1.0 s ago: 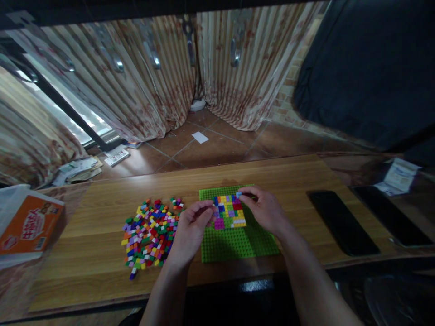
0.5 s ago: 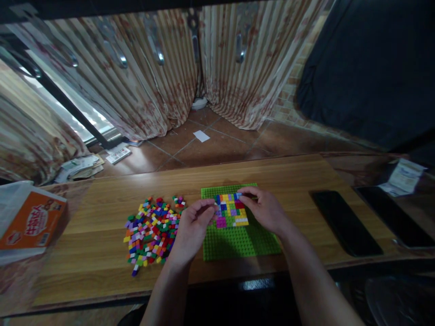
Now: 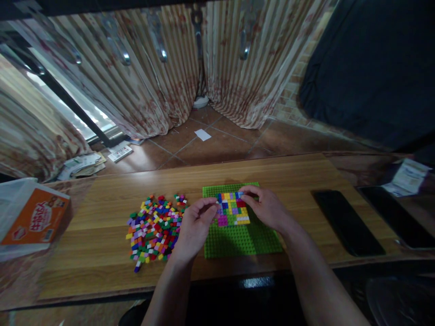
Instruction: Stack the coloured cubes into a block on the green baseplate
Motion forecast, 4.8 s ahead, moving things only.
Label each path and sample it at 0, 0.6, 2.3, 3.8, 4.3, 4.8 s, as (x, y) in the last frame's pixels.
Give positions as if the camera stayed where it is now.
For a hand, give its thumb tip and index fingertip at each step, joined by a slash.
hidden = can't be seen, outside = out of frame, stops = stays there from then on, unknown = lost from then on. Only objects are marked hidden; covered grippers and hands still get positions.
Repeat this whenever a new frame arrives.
left hand: (220, 206)/(220, 202) (219, 205)/(219, 202) (223, 215)/(218, 198) (170, 202)/(172, 204) (168, 198)/(170, 194) (213, 206)/(220, 202)
right hand: (241, 196)/(237, 195) (242, 196)/(236, 195) (241, 190)/(235, 194) (238, 193)/(236, 197) (239, 191)/(236, 195) (228, 200)/(220, 194)

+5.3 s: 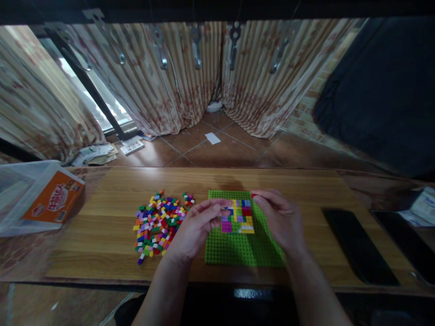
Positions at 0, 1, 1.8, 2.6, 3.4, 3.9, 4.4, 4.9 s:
small red brick: (254, 194) (229, 207) hidden hidden hidden hidden hidden hidden
small pink brick: hidden hidden hidden hidden hidden (221, 209) (226, 215) (243, 204)
left hand: (222, 207)/(228, 203) (224, 211)/(227, 208) (225, 213)/(226, 206) (176, 205)/(183, 201) (191, 213)/(197, 217) (218, 212)/(223, 209) (230, 221)/(228, 219) (217, 211)/(223, 211)
right hand: (255, 197)/(251, 195) (232, 205)/(231, 205) (228, 206)/(232, 198) (246, 198)/(246, 194) (245, 198)/(246, 195) (225, 213)/(220, 205) (228, 218)/(225, 217) (245, 205)/(240, 203)

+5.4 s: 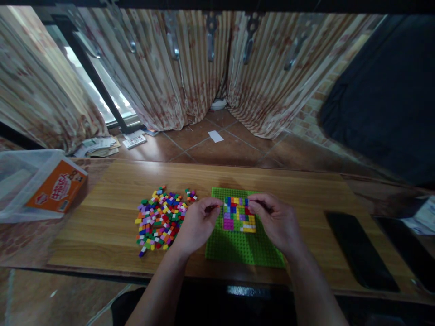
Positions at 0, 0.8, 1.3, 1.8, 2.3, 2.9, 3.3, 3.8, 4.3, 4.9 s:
small pink brick: (247, 201) (238, 206) hidden hidden hidden hidden hidden hidden hidden hidden
left hand: (220, 209)/(226, 209) (218, 209)/(221, 211) (217, 208)/(222, 208) (223, 205)/(227, 199) (222, 205)/(226, 197) (222, 203)/(225, 197) (225, 202)/(223, 197) (226, 201)/(224, 197) (223, 195)/(220, 197) (177, 186)/(176, 187)
right hand: (249, 203)/(245, 202) (238, 205)/(238, 204) (234, 205)/(239, 198) (236, 204)/(239, 197) (237, 200)/(237, 196) (238, 199)/(237, 196) (238, 200)/(237, 196) (240, 204)/(237, 199) (239, 201)/(235, 198) (240, 199)/(240, 196)

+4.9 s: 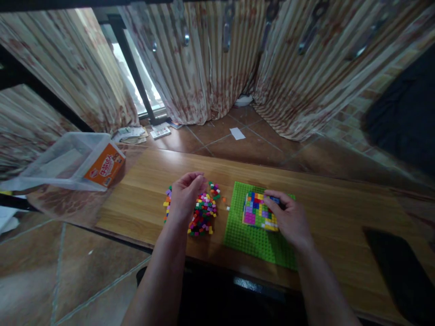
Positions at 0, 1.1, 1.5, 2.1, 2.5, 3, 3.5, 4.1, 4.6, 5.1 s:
small white cube: (228, 208) (262, 200) (274, 197) (264, 200) (266, 201) hidden hidden (264, 201) stops
left hand: (207, 176)/(204, 177) (201, 198)/(208, 197) (207, 194)/(209, 199) (214, 193)/(218, 195) (213, 193)/(216, 196) (213, 193)/(216, 196) (214, 192)/(218, 190) (217, 190)/(217, 193) (236, 189)/(235, 195) (266, 200)/(258, 208)
right hand: (265, 197)/(264, 195) (227, 207)/(217, 206) (275, 196)/(271, 192) (269, 202)/(259, 196) (271, 201)/(266, 193) (264, 196)/(263, 192) (262, 196)/(262, 193) (285, 191)/(273, 194) (287, 195)/(283, 191) (263, 207)/(257, 202)

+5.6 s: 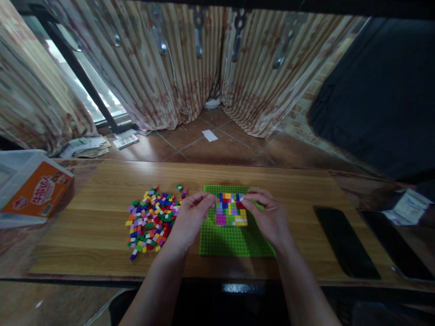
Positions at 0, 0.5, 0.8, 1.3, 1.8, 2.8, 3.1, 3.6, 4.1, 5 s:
small white brick: (241, 199) (235, 201) (234, 201) hidden hidden (231, 201) stops
small green brick: hidden hidden hidden hidden hidden hidden (226, 202) (229, 208) (248, 199) (238, 202)
left hand: (217, 197)/(216, 204) (219, 208)/(220, 204) (218, 208)/(219, 203) (219, 210)/(220, 204) (219, 209)/(220, 204) (191, 189)/(194, 190) (227, 204)/(227, 197) (230, 208)/(226, 202) (214, 202)/(209, 199) (221, 204)/(215, 203)
right hand: (243, 200)/(241, 200) (238, 201)/(236, 201) (237, 201)/(236, 202) (235, 201)/(238, 193) (234, 200)/(237, 194) (249, 194)/(248, 191) (236, 205)/(228, 197) (231, 210)/(228, 209) (249, 200)/(247, 200) (238, 202)/(238, 199)

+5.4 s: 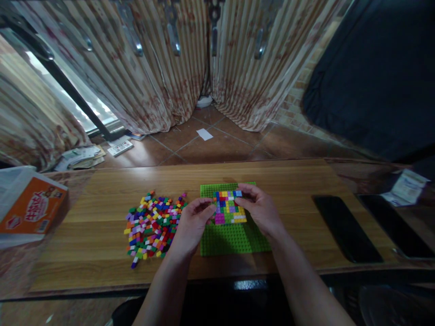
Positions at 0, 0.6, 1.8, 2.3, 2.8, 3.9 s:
small white cube: hidden hidden (220, 209) (245, 193) (245, 196) hidden
right hand: (235, 199)/(237, 187) (234, 199)/(239, 182) (221, 213)/(219, 215) (244, 195)/(245, 197) (245, 196)/(245, 198) (237, 197)/(238, 189)

